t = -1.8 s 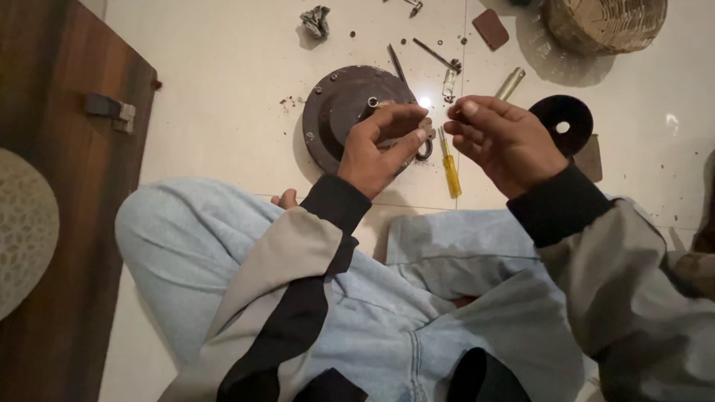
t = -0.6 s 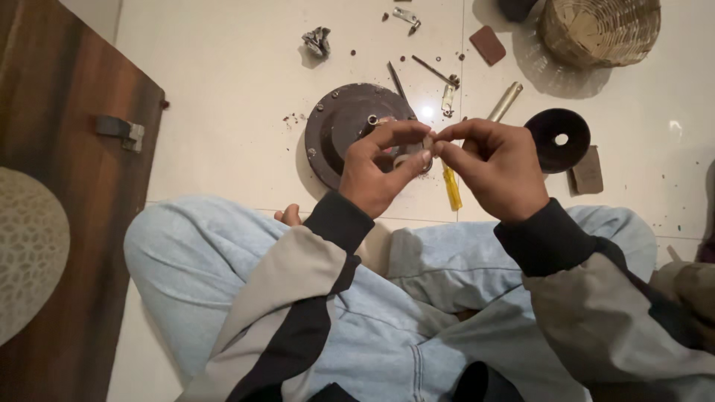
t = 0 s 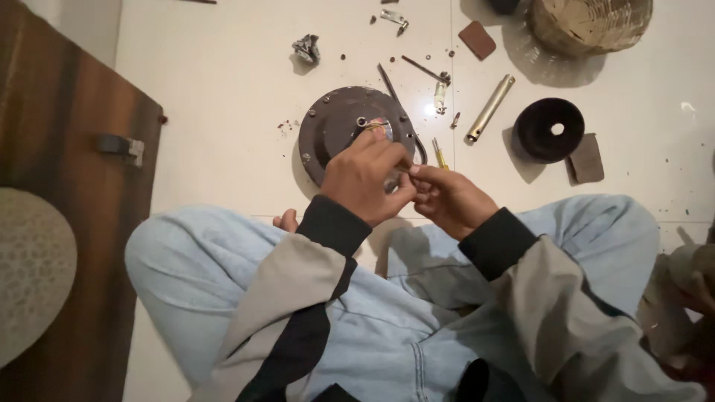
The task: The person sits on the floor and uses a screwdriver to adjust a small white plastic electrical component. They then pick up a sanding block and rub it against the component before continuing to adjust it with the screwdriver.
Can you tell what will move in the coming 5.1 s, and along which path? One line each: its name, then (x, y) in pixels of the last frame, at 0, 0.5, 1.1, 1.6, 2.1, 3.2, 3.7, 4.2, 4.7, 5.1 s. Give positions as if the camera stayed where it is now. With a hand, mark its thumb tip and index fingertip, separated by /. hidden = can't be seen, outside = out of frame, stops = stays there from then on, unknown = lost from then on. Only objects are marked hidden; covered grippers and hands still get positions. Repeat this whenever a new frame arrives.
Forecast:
small white plastic connector with ring: (394, 181) (396, 181) (388, 167) (389, 159) (398, 164) (393, 162) stops
tiny metal screw: hidden hidden hidden (415, 162) (429, 179) (422, 155) stops
left hand: (405, 173)/(402, 166) (394, 180)/(396, 146) (404, 169)/(394, 111) (400, 164)/(400, 127) (420, 171)/(420, 156) (416, 160)/(416, 153) (411, 155)/(415, 144) (413, 157)/(415, 146) (414, 160)/(415, 152) (417, 161)/(418, 154)
right hand: (417, 166)/(417, 181) (400, 174)/(395, 182) (415, 172)/(401, 170) (431, 154)/(425, 159) (457, 141)/(449, 149) (430, 160)/(426, 153) (426, 158)/(427, 150) (427, 158)/(429, 150) stops

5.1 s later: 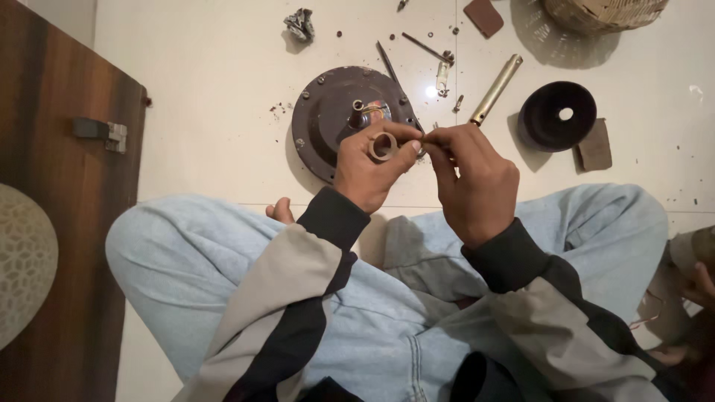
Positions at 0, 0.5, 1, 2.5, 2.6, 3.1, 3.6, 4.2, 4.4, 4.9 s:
small white plastic connector with ring: (390, 146) (391, 148) (392, 148) (396, 150) (396, 150) (394, 148) (391, 145) (397, 143) (407, 140) (408, 143)
left hand: (417, 147)/(418, 139) (418, 146)/(419, 139) (420, 149)/(421, 138) (424, 149)/(423, 138) (423, 150)/(424, 139) (424, 149)/(425, 138) (419, 146)/(422, 139) (411, 138)/(410, 133) (409, 138)/(408, 125) (407, 147)/(411, 122)
right hand: (427, 146)/(433, 140) (427, 142)/(436, 142) (430, 143)/(437, 143) (434, 147)/(440, 141) (434, 145)/(443, 144) (434, 148)/(440, 143) (437, 154)/(444, 145) (449, 143)/(451, 136) (445, 146)/(446, 140) (448, 139)/(447, 133)

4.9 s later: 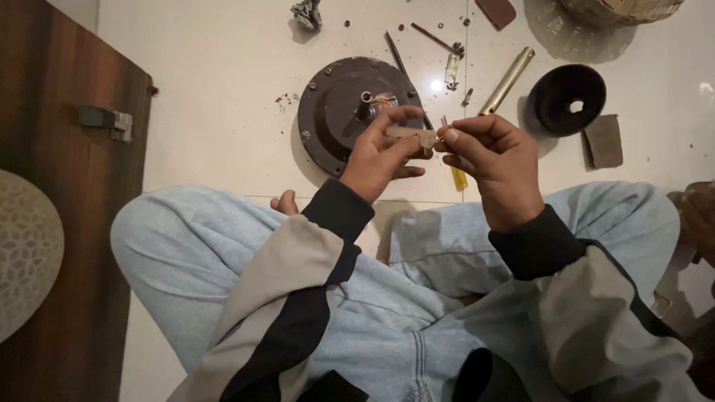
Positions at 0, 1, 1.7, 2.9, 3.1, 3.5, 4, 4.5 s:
tiny metal screw: (439, 138) (419, 140) (419, 137) (441, 123) (440, 122) (433, 130) (425, 139) hidden
left hand: (414, 140)/(417, 115) (391, 124)/(414, 120) (392, 126)/(405, 125) (396, 120)/(405, 120) stops
right hand: (456, 134)/(454, 128) (432, 140)/(433, 132) (435, 132)/(435, 126) (440, 134)/(446, 130) (443, 132)/(446, 127) (438, 139)/(443, 132) (437, 140)/(439, 130) (431, 146)/(432, 136)

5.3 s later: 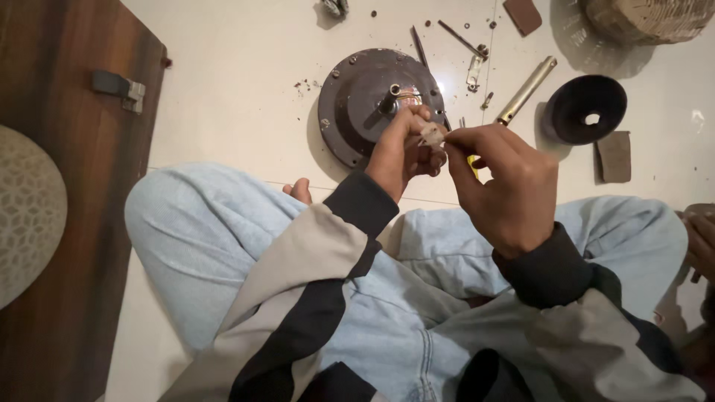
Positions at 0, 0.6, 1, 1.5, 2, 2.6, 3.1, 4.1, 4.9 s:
yellow screwdriver: (471, 161) (471, 161) (471, 161) (471, 161) (471, 161) (471, 161) (471, 161) (469, 158) (496, 124)
left hand: (419, 120)/(426, 119) (417, 121)/(424, 119) (418, 120)/(427, 119) (418, 121)/(427, 121) (414, 121)/(426, 120) (418, 123)/(426, 120) (420, 120)/(432, 113) (419, 105)/(436, 122) (420, 105)/(434, 125)
right hand: (449, 148)/(450, 135) (448, 148)/(448, 135) (451, 144)/(453, 130) (451, 141)/(447, 134) (434, 154)/(443, 126) (433, 146)/(445, 125) (436, 144)/(448, 125) (458, 174)/(469, 162) (517, 148)/(493, 107)

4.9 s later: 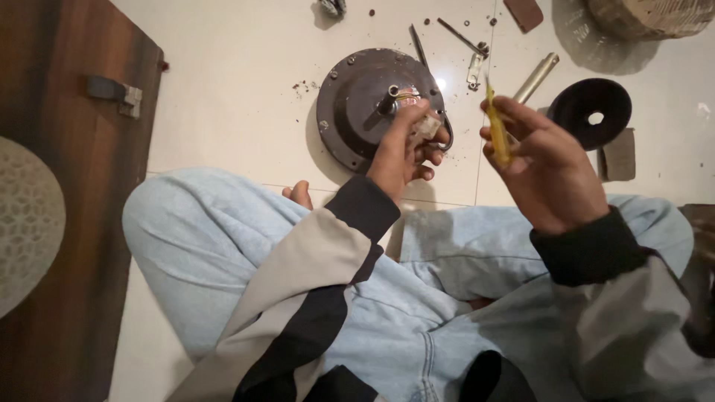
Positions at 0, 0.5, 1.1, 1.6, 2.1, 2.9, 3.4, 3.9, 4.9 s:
yellow screwdriver: (496, 126) (514, 110) (508, 109) (496, 111) (498, 112) (494, 112) (487, 108) stops
right hand: (518, 147)/(494, 106) (502, 120)/(501, 86) (491, 113)/(551, 79) (484, 117)/(535, 88) (479, 121)/(536, 86) (473, 121)/(534, 84) (489, 110)/(511, 70) (494, 108)/(517, 70) (513, 107)/(519, 65)

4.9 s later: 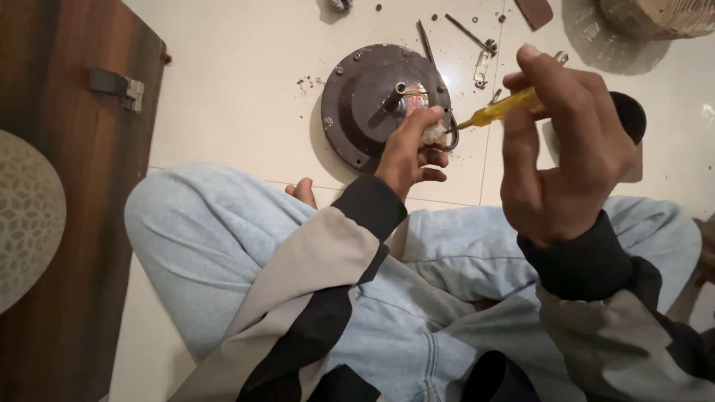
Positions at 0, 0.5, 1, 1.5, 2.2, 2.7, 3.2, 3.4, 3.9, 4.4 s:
small white plastic connector with ring: (433, 134) (433, 135) (432, 136) (432, 135) (441, 136) (439, 139) (439, 136) (440, 135) (439, 136) (448, 120)
yellow screwdriver: (504, 107) (502, 110) (504, 105) (505, 108) (514, 108) (516, 107) (518, 107) (517, 111) (518, 112) (550, 94)
left hand: (434, 110)/(441, 120) (434, 110)/(441, 123) (433, 111)/(441, 120) (434, 111)/(440, 120) (441, 115)/(446, 125) (442, 120)/(444, 124) (441, 117)/(441, 122) (439, 118)/(441, 123) (441, 115)/(440, 120) (453, 134)/(447, 100)
right hand: (522, 105)/(531, 62) (528, 108)/(538, 65) (525, 99)/(541, 61) (510, 99)/(543, 60) (539, 99)/(553, 61) (516, 96)/(559, 60) (515, 98)/(555, 69) (519, 105)/(556, 70) (524, 102)/(561, 66) (575, 99)/(606, 49)

